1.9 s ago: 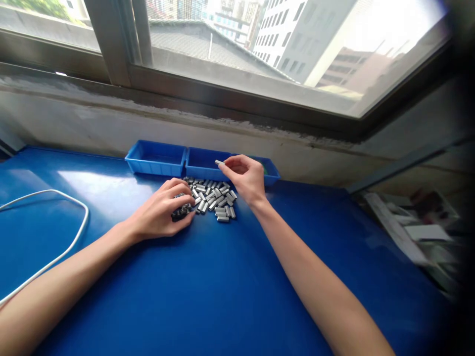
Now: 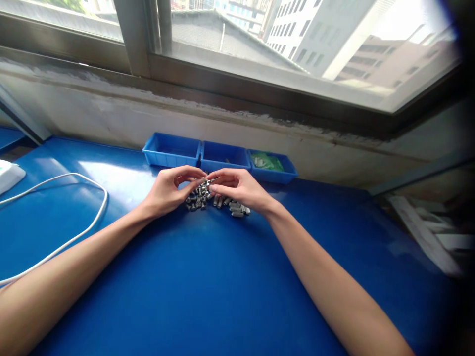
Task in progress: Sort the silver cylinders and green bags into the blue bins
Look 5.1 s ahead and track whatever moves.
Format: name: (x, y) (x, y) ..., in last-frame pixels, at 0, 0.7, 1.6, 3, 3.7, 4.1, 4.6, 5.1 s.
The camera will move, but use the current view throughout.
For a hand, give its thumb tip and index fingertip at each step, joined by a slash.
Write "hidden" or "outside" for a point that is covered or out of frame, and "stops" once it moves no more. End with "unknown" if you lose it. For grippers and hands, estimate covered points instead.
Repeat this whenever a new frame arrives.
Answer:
small silver bolt: (208, 180) (185, 155) (181, 151) stops
small silver bolt: hidden hidden hidden hidden (202, 199) (207, 183) (202, 183) (175, 148)
left hand: (206, 181)/(206, 178) (190, 155)/(189, 152) (189, 180)/(197, 174) (177, 157)/(182, 152) (192, 181)/(201, 177) (198, 188)/(207, 178) (200, 189)/(204, 186) (182, 150)/(180, 153)
right hand: (210, 189)/(206, 181) (223, 194)/(219, 190) (214, 194)/(213, 190) (203, 211)/(197, 205) (208, 203)/(207, 209) (205, 189)/(211, 183) (203, 187)/(212, 188) (206, 203)/(202, 200)

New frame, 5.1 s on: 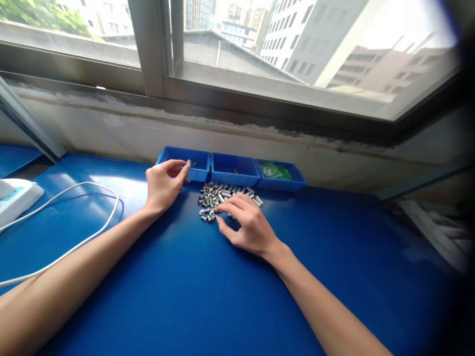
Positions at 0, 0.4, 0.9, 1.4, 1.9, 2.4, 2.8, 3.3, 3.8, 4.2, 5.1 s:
small silver bolt: (189, 163) (196, 165) (203, 167) stops
small silver bolt: hidden (211, 217) (214, 214) (218, 200) (218, 198) (217, 197) (187, 160) (194, 166) stops
small silver bolt: hidden hidden hidden hidden hidden hidden hidden hidden (221, 217) (228, 199) (221, 197)
left hand: (195, 165)/(192, 167) (201, 179)/(203, 175) (203, 191)/(210, 189) (205, 194)/(213, 187) (213, 203)/(216, 198) (212, 202)/(216, 198) (191, 163)/(189, 167) (204, 184)/(201, 188) (205, 189)/(206, 192) (215, 200)/(221, 193) (217, 203)/(217, 202)
right hand: (220, 216)/(216, 214) (215, 220)/(212, 218) (217, 216)/(213, 218) (220, 202)/(218, 200) (219, 202)/(219, 198) (219, 202)/(219, 196) (223, 217)/(223, 216) (223, 223)/(227, 226) (225, 220)/(222, 223) (225, 201)/(230, 198) (222, 201)/(226, 197)

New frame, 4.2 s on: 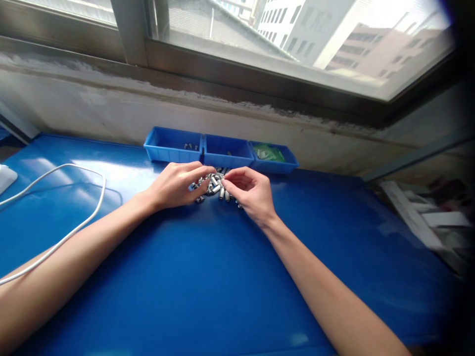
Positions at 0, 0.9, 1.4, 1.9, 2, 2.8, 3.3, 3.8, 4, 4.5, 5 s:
small silver bolt: (222, 179) (215, 178) (197, 151) (184, 145) hidden hidden hidden hidden hidden hidden hidden
small silver bolt: hidden hidden hidden (204, 199) (205, 198) (220, 172) (215, 177) (179, 139) (179, 140) hidden hidden
small silver bolt: hidden hidden hidden hidden hidden hidden hidden (196, 197) (195, 197) (203, 198) (223, 174)
left hand: (209, 181)/(215, 174) (211, 184)/(210, 183) (198, 158)/(196, 163) (189, 143)/(188, 155) (194, 149)/(192, 160) (212, 180)/(216, 175) (213, 183)/(215, 182) (185, 136)/(185, 146) (185, 136)/(187, 148) (199, 146)/(198, 162) (214, 173)/(213, 171)
right hand: (219, 181)/(224, 179) (215, 181)/(220, 177) (215, 184)/(213, 184) (207, 202)/(204, 204) (208, 200)/(205, 203) (223, 175)/(229, 162) (218, 177)/(221, 165) (202, 203)/(198, 201) (199, 206)/(195, 205) (207, 198)/(202, 201) (223, 174)/(232, 170)

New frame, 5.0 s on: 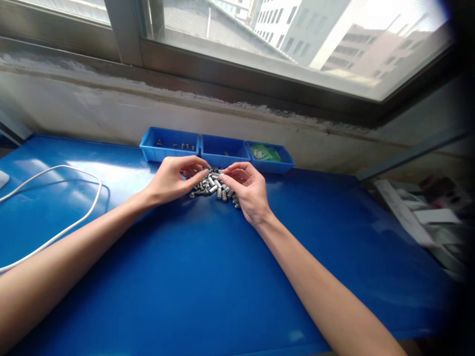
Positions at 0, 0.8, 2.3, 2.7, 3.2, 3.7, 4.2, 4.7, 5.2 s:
small silver bolt: hidden hidden (196, 197) (215, 175) (217, 173) (211, 174) (175, 137) hidden hidden
small silver bolt: hidden hidden hidden hidden hidden hidden hidden (194, 199) (223, 171)
left hand: (211, 173)/(210, 171) (212, 180)/(211, 179) (197, 159)/(193, 160) (206, 171)/(206, 169) (214, 182)/(214, 177) (214, 178)/(208, 175) (180, 139)/(177, 137) (192, 147)/(190, 148) (212, 172)/(212, 167)
right hand: (220, 175)/(229, 170) (214, 177)/(220, 168) (204, 199)/(193, 202) (216, 176)/(217, 173) (217, 173)/(221, 171) (215, 175)/(216, 173) (195, 206)/(184, 200) (205, 202)/(192, 204) (222, 172)/(226, 169)

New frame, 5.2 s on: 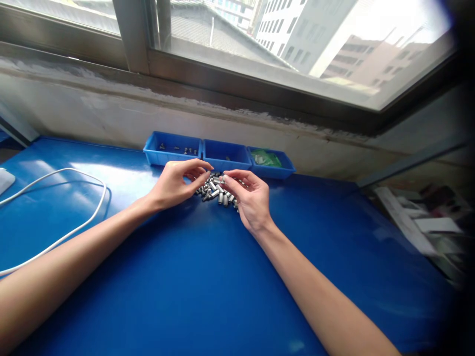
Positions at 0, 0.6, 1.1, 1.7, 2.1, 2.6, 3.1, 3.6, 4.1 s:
small silver bolt: (223, 176) (215, 178) (183, 152) hidden hidden hidden hidden hidden hidden
small silver bolt: hidden hidden hidden (203, 197) (215, 184) (215, 179) (214, 178) (179, 148) hidden
left hand: (213, 176)/(213, 172) (216, 182)/(215, 178) (186, 153)/(185, 151) (195, 162)/(193, 165) (206, 173)/(207, 170) (213, 185)/(219, 179) (213, 182)/(212, 180) (185, 147)/(181, 146) (193, 151)/(190, 155)
right hand: (223, 177)/(227, 174) (218, 179)/(223, 173) (205, 204)/(199, 206) (209, 201)/(197, 196) (214, 188)/(217, 182) (218, 181)/(223, 176) (215, 183)/(220, 167) (211, 199)/(205, 197) (210, 196)/(205, 195)

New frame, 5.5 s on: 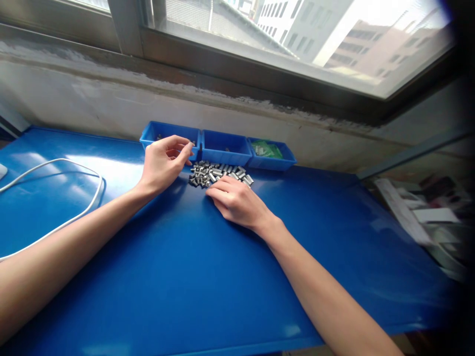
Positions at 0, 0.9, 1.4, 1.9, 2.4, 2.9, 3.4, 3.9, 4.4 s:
small silver bolt: (207, 192) (219, 168) (218, 168) (200, 162) (189, 139) hidden hidden hidden hidden
silver cylinder: hidden hidden hidden hidden (218, 193) (223, 178) (221, 165) (235, 149) (231, 150)
left hand: (198, 145)/(195, 149) (212, 166)/(211, 165) (213, 182)/(219, 168) (204, 168)/(196, 160) (196, 137)/(186, 137) (196, 165)/(198, 159) (205, 180)/(210, 167) (210, 189)/(215, 179) (208, 188)/(215, 180)
right hand: (214, 195)/(208, 200) (219, 168)/(220, 165) (220, 170)/(223, 165) (226, 180)/(221, 177) (220, 195)/(217, 191) (222, 179)/(224, 177) (224, 162)/(225, 160) (235, 144)/(238, 141) (222, 185)/(214, 182)

